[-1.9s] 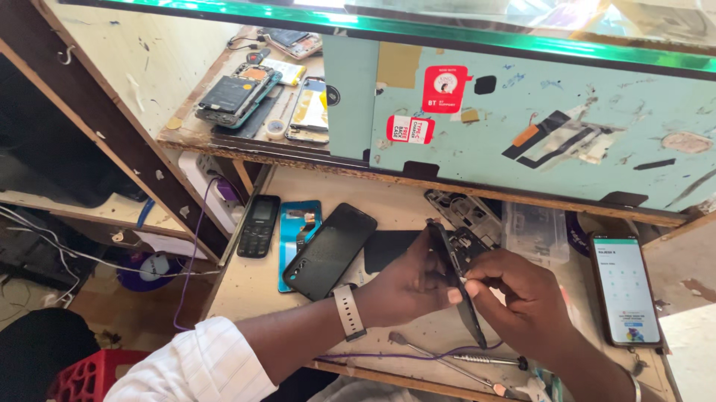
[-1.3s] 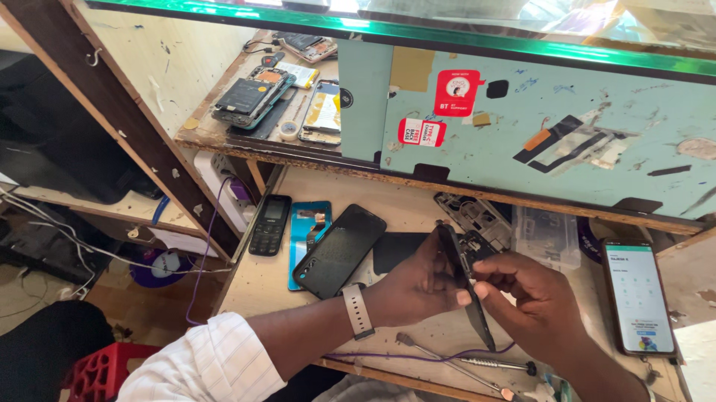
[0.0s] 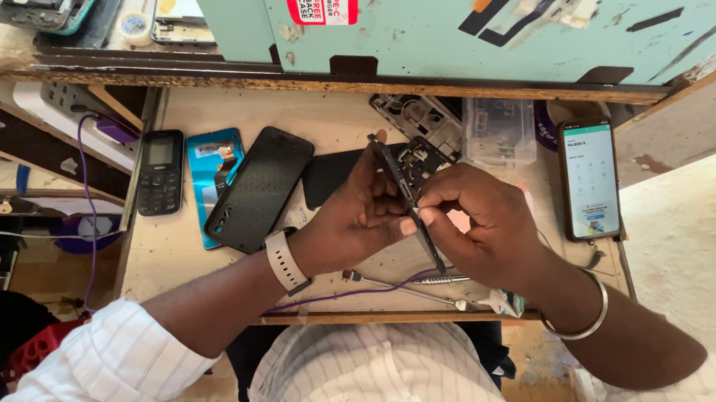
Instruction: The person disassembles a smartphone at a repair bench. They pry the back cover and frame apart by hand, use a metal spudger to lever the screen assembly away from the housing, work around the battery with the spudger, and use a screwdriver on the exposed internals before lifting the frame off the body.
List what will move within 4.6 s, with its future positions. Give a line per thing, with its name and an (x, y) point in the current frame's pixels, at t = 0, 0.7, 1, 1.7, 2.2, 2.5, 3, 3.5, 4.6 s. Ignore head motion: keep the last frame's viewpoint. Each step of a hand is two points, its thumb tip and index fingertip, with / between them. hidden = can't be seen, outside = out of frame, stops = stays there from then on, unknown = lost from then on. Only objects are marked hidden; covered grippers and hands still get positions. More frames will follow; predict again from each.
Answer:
black smartphone body with screen: (408, 204) (442, 219) (451, 219) (498, 234) (509, 237) (527, 249) (570, 251) (583, 252) (578, 253)
tiny white plastic piece: hidden hidden hidden hidden hidden (552, 238) (594, 233) (603, 236) (603, 236)
left hand: (411, 227)/(391, 132) (444, 244)/(417, 143) (454, 245)/(427, 144) (499, 264)/(472, 155) (506, 264)/(481, 160) (535, 271)/(503, 171) (574, 276)/(524, 183) (587, 276)/(534, 187) (586, 275)/(531, 188)
right hand: (426, 215)/(428, 205) (458, 237)/(466, 215) (469, 235)/(475, 223) (519, 253)/(526, 252) (533, 255)/(541, 251) (568, 256)/(559, 238) (599, 266)/(602, 234) (608, 268)/(613, 236) (606, 264)/(612, 237)

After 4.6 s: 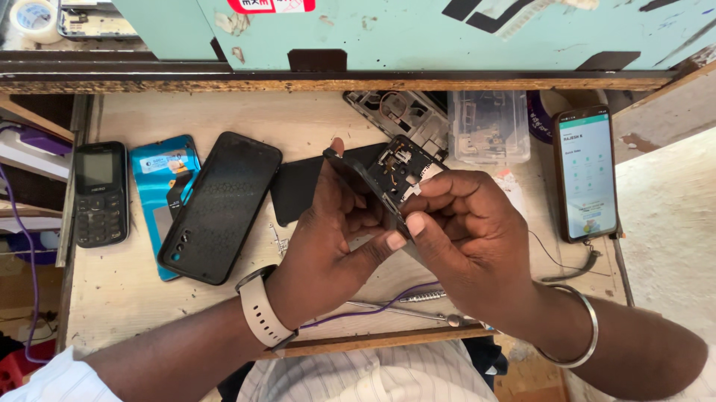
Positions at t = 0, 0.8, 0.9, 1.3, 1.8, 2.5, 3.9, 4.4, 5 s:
black smartphone body with screen: (388, 212) (392, 226) (396, 227) (396, 234) (395, 257) (394, 260) (333, 268) (332, 269) (321, 267)
tiny white plastic piece: (416, 190) (418, 195) (423, 191) (425, 209) hidden hidden hidden hidden hidden
left hand: (398, 238)/(334, 135) (400, 250)/(355, 145) (400, 250)/(360, 145) (393, 253)/(371, 151) (386, 284)/(392, 171) (383, 291)/(398, 174) (344, 303)/(405, 213) (351, 307)/(406, 213) (329, 303)/(394, 205)
right hand: (419, 224)/(426, 190) (429, 229)/(425, 195) (439, 222)/(431, 195) (434, 227)/(432, 209) (431, 281)/(427, 266) (412, 300)/(408, 290) (431, 225)/(426, 209) (426, 226)/(423, 206) (423, 209)/(424, 203)

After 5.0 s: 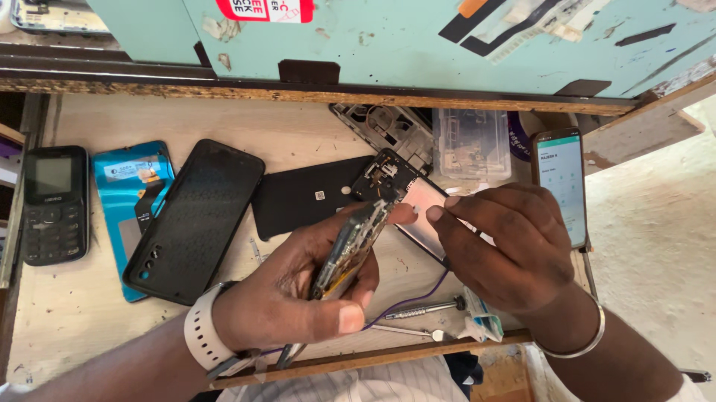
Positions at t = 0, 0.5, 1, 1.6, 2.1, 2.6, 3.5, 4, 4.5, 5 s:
black smartphone body with screen: (339, 277) (353, 279) (355, 284) (352, 287) (344, 288) (340, 293) (323, 285) (266, 212) (263, 214) (269, 212)
tiny white plastic piece: hidden (415, 212) (419, 220) (415, 228) (416, 226) hidden hidden hidden (316, 158) (319, 160)
left hand: (355, 313)/(404, 214) (372, 330)/(404, 221) (369, 334)/(402, 235) (360, 334)/(404, 233) (356, 332)/(404, 231) (346, 338)/(394, 235) (339, 330)/(384, 223) (294, 245)/(325, 166) (285, 239)/(315, 165) (295, 230)/(313, 168)
right hand: (432, 219)/(437, 213) (422, 226)/(420, 216) (425, 233)/(429, 216) (424, 240)/(426, 229) (424, 236)/(426, 224) (417, 242)/(420, 230) (412, 237)/(419, 223) (418, 204)/(429, 198) (420, 198)/(418, 184) (435, 205)/(420, 195)

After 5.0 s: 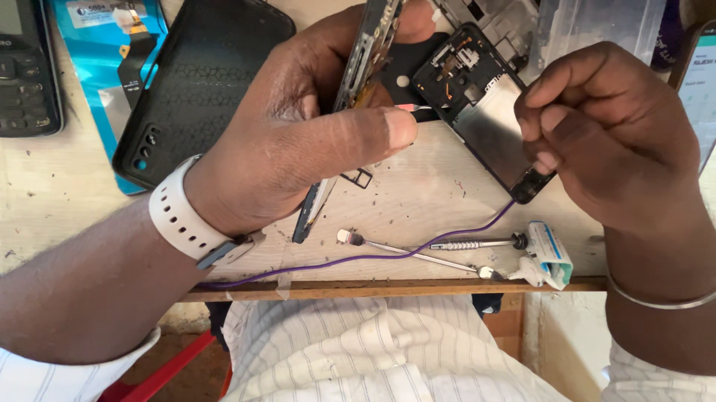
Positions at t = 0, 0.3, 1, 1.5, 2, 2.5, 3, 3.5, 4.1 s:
black smartphone body with screen: (352, 100) (347, 99) (358, 106) (350, 106) (358, 124) (349, 133) (396, 148) (399, 185) (398, 187)
tiny white plastic piece: (445, 21) (444, 25) (440, 33) (436, 22) (440, 43) (458, 79) (477, 115) (479, 147) (474, 144)
left hand: (395, 130)/(418, 39) (390, 136)/(428, 29) (398, 144)/(424, 46) (390, 136)/(418, 32) (400, 150)/(422, 55) (390, 150)/(419, 71) (422, 205)/(461, 122) (418, 242)/(472, 144) (421, 240)/(465, 149)
right hand: (558, 118)/(543, 101) (624, 80)/(617, 67) (484, 182)/(500, 159) (543, 127)/(529, 120) (519, 145)/(510, 146) (485, 155)/(499, 143) (505, 136)/(523, 99) (501, 148)/(494, 94) (490, 161)/(491, 99)

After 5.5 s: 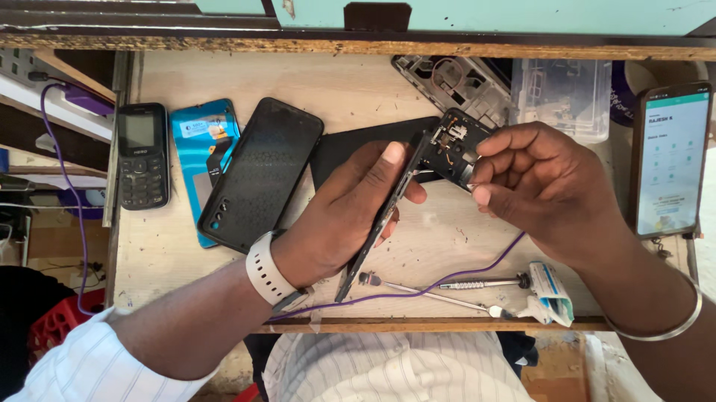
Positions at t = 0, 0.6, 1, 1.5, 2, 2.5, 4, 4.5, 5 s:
black smartphone body with screen: (383, 214) (369, 197) (326, 176) (328, 174) (336, 179) (351, 164) (351, 160) (337, 162) (346, 163)
double-ended metal spudger: (434, 295) (434, 295) (434, 295) (434, 295) (434, 295) (420, 307) (422, 300) (560, 238) outside
tiny white plastic piece: (471, 186) (425, 220) hidden hidden hidden hidden hidden hidden hidden
left hand: (394, 148)/(415, 173) (367, 127)/(401, 153) (302, 95)/(357, 121) (308, 95)/(359, 119) (323, 103)/(358, 132) (343, 98)/(366, 130) (338, 97)/(364, 128) (327, 95)/(360, 123) (337, 92)/(365, 123)
right hand: (482, 194)/(484, 155) (454, 238)/(448, 211) (461, 235)/(438, 218) (465, 231)/(448, 205) (525, 343)/(503, 311) (467, 307)/(447, 287) (425, 272)/(425, 261) (569, 201)/(586, 195) outside

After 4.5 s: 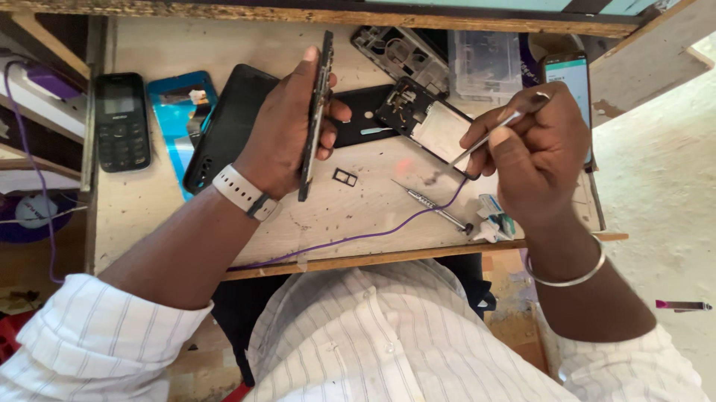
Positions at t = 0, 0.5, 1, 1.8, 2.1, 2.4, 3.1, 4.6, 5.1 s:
black smartphone body with screen: (315, 117) (323, 118) (326, 121) (348, 139) stops
double-ended metal spudger: (496, 130) (442, 317) (522, 109) (474, 119) (470, 104) (469, 109) (465, 98) (464, 107) (473, 125)
left hand: (306, 52)/(332, 86) (314, 51)/(337, 86) (319, 53)/(344, 90) (328, 77)/(356, 100) (329, 76)/(359, 96) (329, 74)/(361, 96) (328, 76)/(361, 95) (330, 85)/(344, 110) (326, 83)/(348, 105)
right hand: (501, 119)/(512, 112) (463, 370)/(450, 362) (446, 169)/(456, 161) (406, 139)/(405, 119) (410, 132)/(414, 113) (406, 141)/(409, 119) (407, 136)/(406, 117) (403, 139)/(401, 125) (396, 147)/(399, 135)

